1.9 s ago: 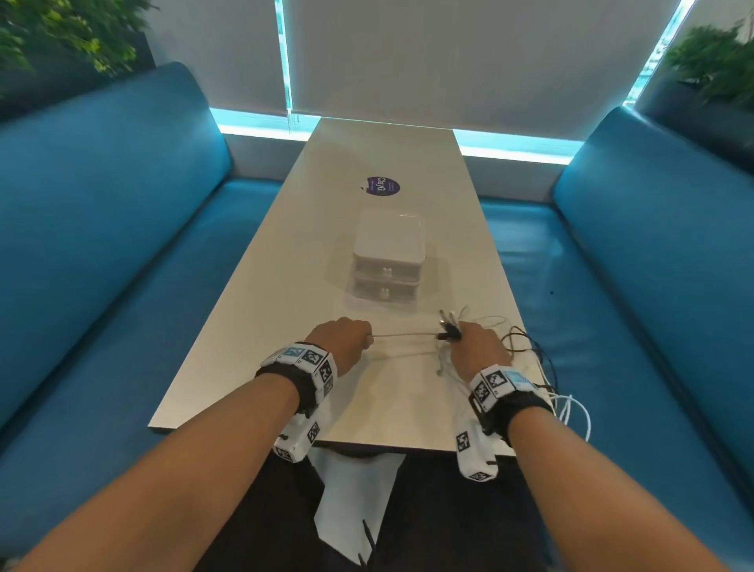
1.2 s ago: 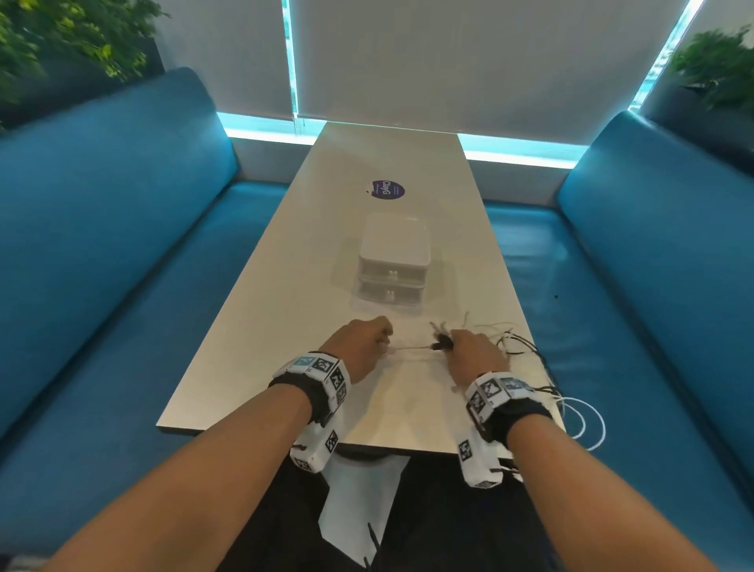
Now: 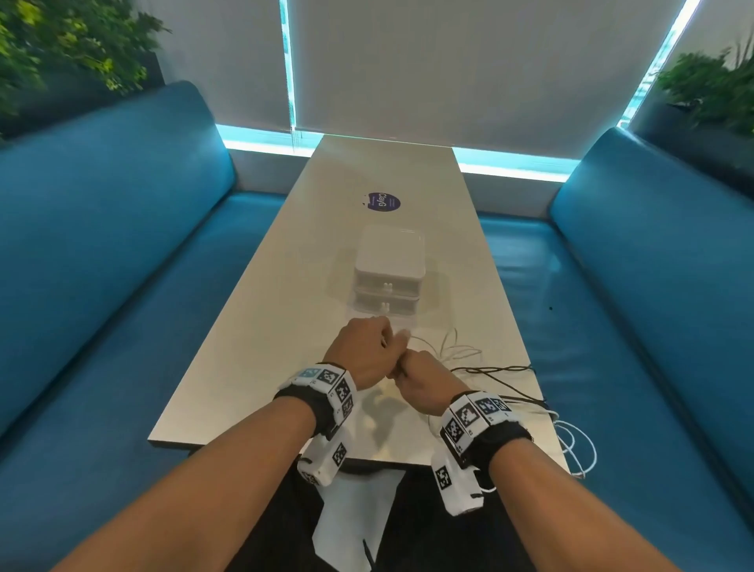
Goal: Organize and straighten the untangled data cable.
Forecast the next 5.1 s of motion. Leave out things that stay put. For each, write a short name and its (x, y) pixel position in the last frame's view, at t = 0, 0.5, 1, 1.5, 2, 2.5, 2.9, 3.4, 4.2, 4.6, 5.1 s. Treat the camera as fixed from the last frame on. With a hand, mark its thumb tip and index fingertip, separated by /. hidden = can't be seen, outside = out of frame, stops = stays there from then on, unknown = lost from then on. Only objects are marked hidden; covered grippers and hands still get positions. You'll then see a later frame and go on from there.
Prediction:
bundle of black and white data cables: (454, 367) (442, 357) (433, 359) (419, 361) (362, 347) (351, 369) (345, 373) (349, 362) (341, 360) (351, 367) (361, 356)
left hand: (404, 328)/(386, 352) (369, 294)/(357, 323) (355, 297)/(360, 340) (362, 296)/(358, 328) (274, 263)/(285, 285) (239, 277)/(248, 295) (246, 263)/(250, 285) (228, 243)/(238, 270) (229, 239)/(238, 264) (221, 244)/(230, 268) (203, 236)/(212, 262)
right hand: (392, 365)/(390, 374) (383, 344)/(392, 360) (386, 319)/(390, 335) (354, 342)/(354, 338) (399, 369)/(404, 372) (412, 357)/(434, 370) (394, 387)/(382, 365) (433, 356)/(452, 368) (384, 344)/(391, 364) (445, 374)/(458, 363) (508, 372)/(504, 369)

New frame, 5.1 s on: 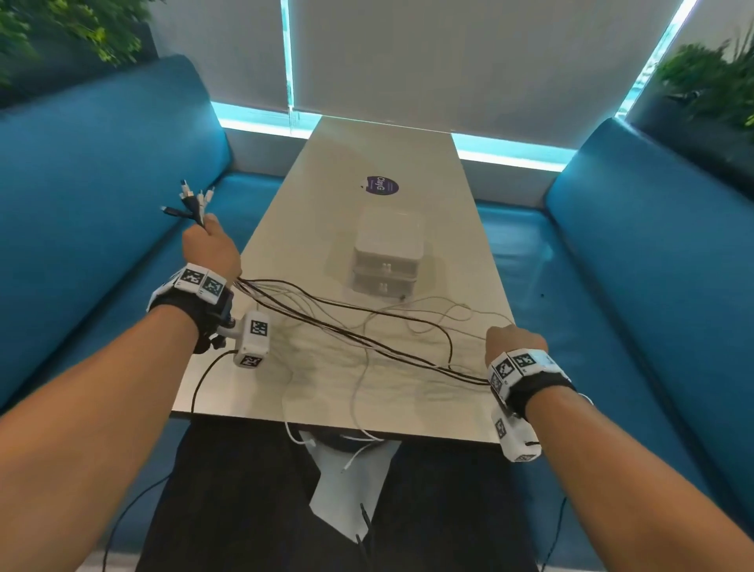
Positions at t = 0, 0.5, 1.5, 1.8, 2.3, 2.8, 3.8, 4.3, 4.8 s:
bundle of black and white data cables: (359, 333) (347, 336) (331, 317) (339, 313) (356, 319) (360, 324) (278, 338) (270, 353) (300, 365)
left hand: (205, 211)/(213, 238) (213, 213)/(222, 240) (193, 217)/(204, 237) (191, 213)/(204, 238) (197, 225)/(209, 250) (188, 215)/(202, 241) (192, 237)/(202, 261) (189, 247)/(200, 273) (207, 244)/(219, 270)
right hand: (501, 350)/(496, 347) (415, 330)/(400, 314) (400, 340)/(415, 344) (449, 337)/(445, 334) (497, 349)/(493, 349) (485, 373)/(503, 347) (313, 325)/(287, 314) (274, 351)/(261, 329) (332, 344)/(345, 329)

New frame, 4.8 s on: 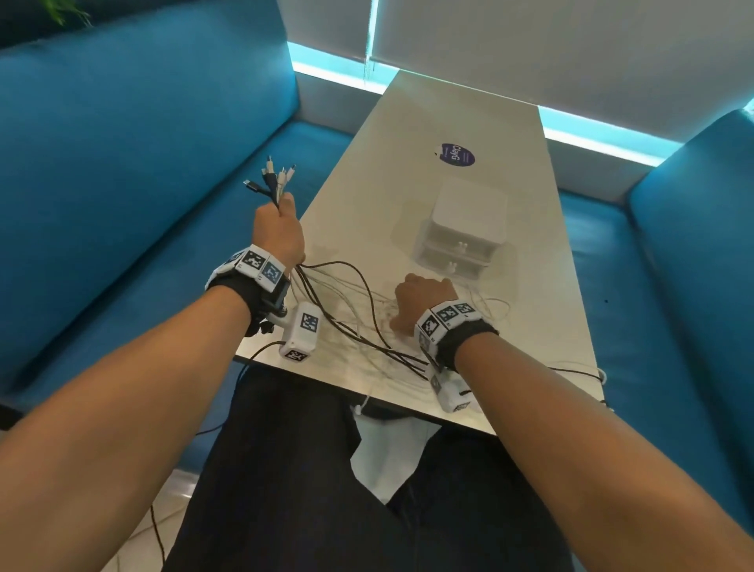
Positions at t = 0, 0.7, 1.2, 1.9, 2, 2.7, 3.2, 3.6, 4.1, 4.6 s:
bundle of black and white data cables: (359, 333) (403, 328) (418, 336) (432, 323) (432, 326) (433, 331) (432, 336) (417, 330) (441, 318) (441, 321)
left hand: (286, 192)/(294, 222) (266, 181)/(273, 203) (282, 184)/(285, 209) (262, 176)/(265, 199) (259, 173)/(262, 199) (251, 174)/(253, 200) (264, 173)/(265, 197) (273, 175)/(278, 203) (264, 174)/(264, 195) (257, 183)/(267, 200)
right hand: (393, 317)/(407, 304) (519, 324)/(518, 318) (501, 348)/(517, 341) (612, 351)/(614, 355) (581, 350)/(603, 358) (630, 367)/(642, 373) (604, 361)/(586, 331) (492, 354)/(490, 336) (629, 369)/(626, 367) (571, 368)/(596, 373)

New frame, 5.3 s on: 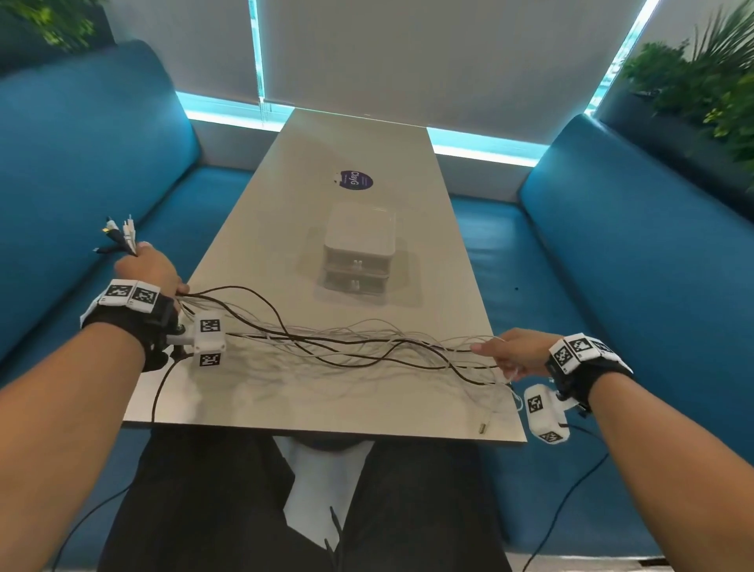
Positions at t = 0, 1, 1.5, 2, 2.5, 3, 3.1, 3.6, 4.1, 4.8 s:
bundle of black and white data cables: (339, 346) (321, 359) (290, 339) (298, 286) (347, 308) (362, 319) (362, 324) (361, 334) (329, 331) (290, 283)
left hand: (140, 246)/(150, 258) (217, 204)/(230, 227) (232, 208)/(256, 240) (180, 195)/(185, 208) (151, 210)/(160, 222) (136, 218)/(150, 230) (137, 215)/(151, 227) (160, 205)/(168, 215) (198, 191)/(211, 214) (201, 200)/(207, 216)
right hand: (467, 344)/(505, 359) (319, 310)/(334, 269) (262, 309)/(259, 317) (331, 325)/(362, 344) (489, 354)/(505, 365) (531, 365)/(539, 376) (524, 376)/(535, 384) (510, 380)/(511, 362) (393, 349)/(404, 301) (291, 295)/(304, 314)

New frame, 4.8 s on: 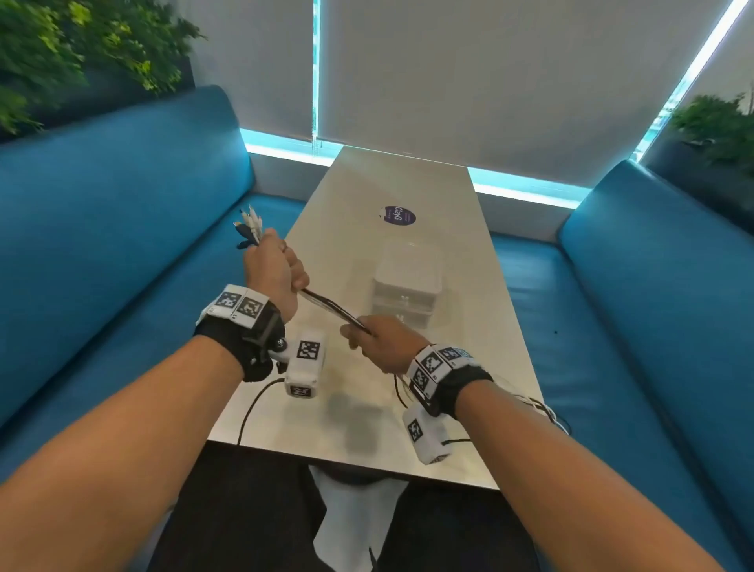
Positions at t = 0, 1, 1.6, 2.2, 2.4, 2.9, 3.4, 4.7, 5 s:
bundle of black and white data cables: (345, 316) (404, 344) (406, 355) (343, 322) (347, 320) (354, 347) (331, 329) (385, 347) (392, 341)
left hand: (273, 234)/(278, 249) (199, 215)/(205, 225) (254, 210)/(260, 226) (285, 222)/(286, 245) (275, 241)/(275, 262) (292, 271)/(296, 294) (297, 246)/(299, 268) (380, 361)/(364, 365) (378, 357)/(382, 356)
right hand: (345, 327)/(354, 347) (574, 424)/(590, 433) (558, 449)/(549, 401) (330, 339)/(335, 326) (349, 329)/(361, 340) (362, 356)/(378, 367) (328, 342)/(331, 348) (387, 348)/(397, 346) (394, 352)/(397, 336)

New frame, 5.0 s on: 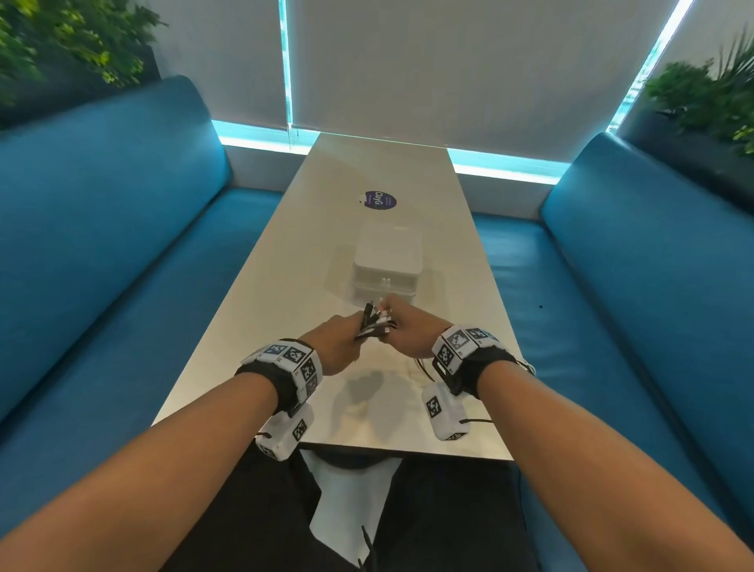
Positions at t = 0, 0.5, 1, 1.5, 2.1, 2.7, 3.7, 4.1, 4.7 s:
bundle of black and white data cables: (375, 323) (377, 327) (370, 287) (353, 309) (342, 296) (348, 312) (390, 335) (390, 331) (384, 327)
left hand: (362, 339)/(366, 338) (374, 332)/(356, 335) (340, 263)/(333, 281) (384, 291)/(363, 317) (347, 245)/(351, 281) (366, 266)/(352, 294) (379, 350)/(368, 346) (397, 341)/(381, 348) (382, 337)/(369, 347)
right hand: (377, 333)/(380, 317) (378, 333)/(396, 346) (399, 319)/(407, 333) (356, 329)/(358, 339) (367, 333)/(380, 347) (364, 351)/(392, 367) (405, 340)/(419, 353) (400, 335)/(406, 345) (385, 335)/(394, 344)

